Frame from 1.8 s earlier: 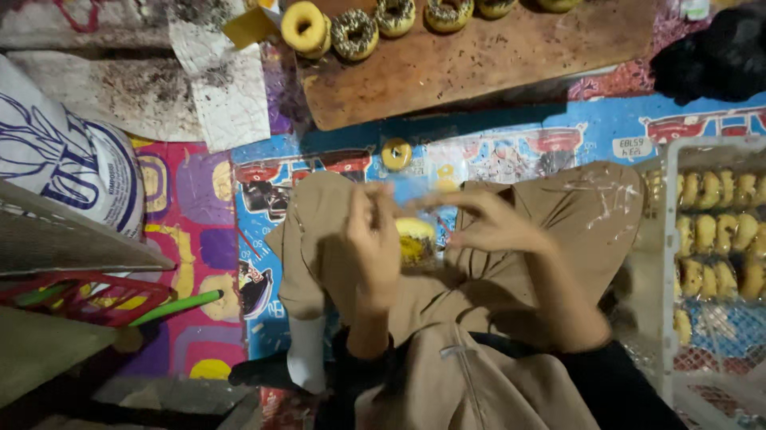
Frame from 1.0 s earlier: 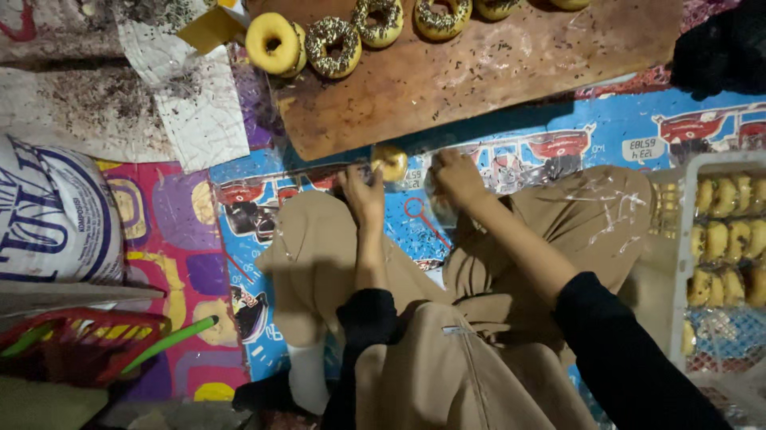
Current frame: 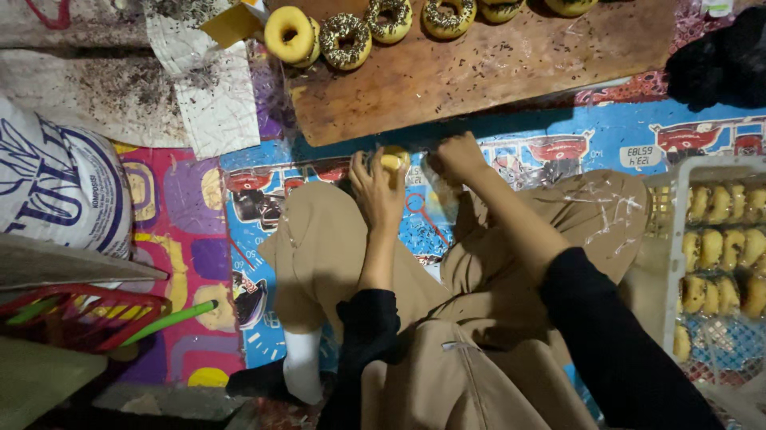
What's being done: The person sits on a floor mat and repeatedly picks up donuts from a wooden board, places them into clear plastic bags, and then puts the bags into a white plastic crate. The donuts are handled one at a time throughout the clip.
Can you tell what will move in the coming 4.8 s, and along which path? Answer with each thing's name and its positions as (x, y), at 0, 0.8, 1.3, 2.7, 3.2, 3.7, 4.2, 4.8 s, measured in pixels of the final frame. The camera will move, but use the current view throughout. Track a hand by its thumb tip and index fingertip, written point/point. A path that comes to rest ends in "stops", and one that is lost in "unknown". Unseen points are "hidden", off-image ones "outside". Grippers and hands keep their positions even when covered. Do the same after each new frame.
chocolate sprinkle donut: hidden outside outside (396, 218) (472, 332) (455, 295) (386, 277) (380, 183)
clear plastic bag with yellow logo: (440, 191) (490, 172) (397, 197) (386, 194) (467, 305) (461, 273) (386, 259) (381, 188)
left hand: (404, 169)/(380, 151) (356, 244)/(364, 207) (357, 177)/(373, 163) (396, 212)/(394, 160) (444, 264)/(446, 255) (446, 298)/(451, 291) (359, 230)/(355, 225) (373, 196)/(359, 198)
right hand: (442, 165)/(446, 160) (480, 211)/(467, 169) (435, 244)/(422, 221) (447, 227)/(447, 220) (481, 275)/(465, 244) (470, 286)/(473, 279) (402, 229)/(394, 224) (400, 204)/(412, 209)

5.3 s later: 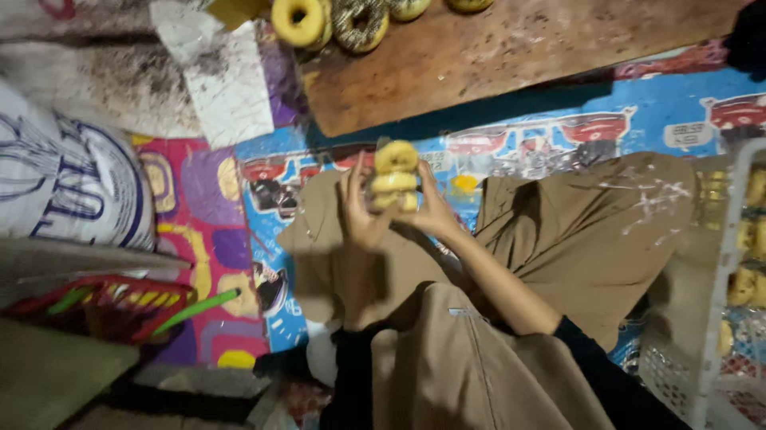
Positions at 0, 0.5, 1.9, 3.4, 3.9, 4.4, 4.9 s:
bagged yellow donut: (393, 203) (377, 322) (739, 369) stops
bagged yellow donut: (394, 183) (364, 309) (760, 371) stops
chocolate sprinkle donut: (396, 159) (353, 298) outside stops
clear plastic bag with yellow logo: (396, 159) (355, 290) outside stops
chocolate sprinkle donut: hidden hidden hidden hidden (442, 219) (466, 241) (500, 274)
clear plastic bag with yellow logo: (464, 179) (464, 179) (464, 179) (381, 203) (433, 231) (451, 294) (505, 349)
left hand: (405, 201)/(362, 159) (384, 322)/(343, 270) (453, 259)/(442, 229) (354, 194)/(370, 185) (395, 222)/(406, 193) (449, 265)/(443, 248) (507, 367)/(496, 371)
right hand: (387, 214)/(410, 157) (364, 330)/(352, 273) (687, 247)/(696, 235) unknown

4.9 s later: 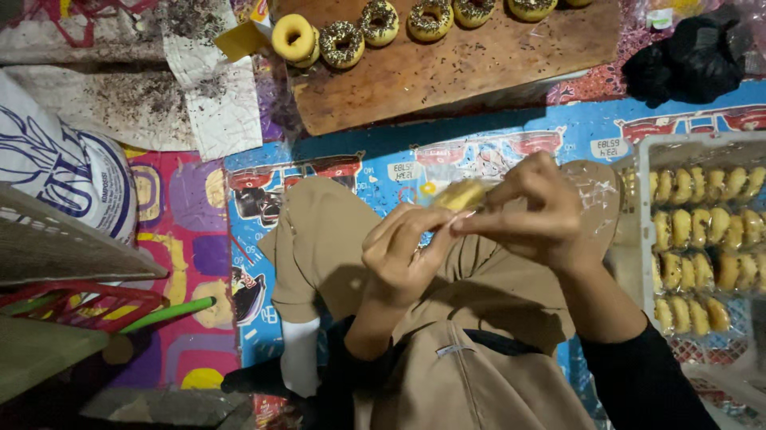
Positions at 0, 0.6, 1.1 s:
chocolate sprinkle donut: (460, 197) (389, 226) (373, 196)
clear plastic bag with yellow logo: (456, 199) (389, 218) (374, 203)
left hand: (459, 217)/(449, 212) (372, 193)/(365, 191) (358, 190)/(351, 193)
right hand: (466, 237)/(469, 224) (415, 206)/(406, 193) (425, 189)/(430, 186)

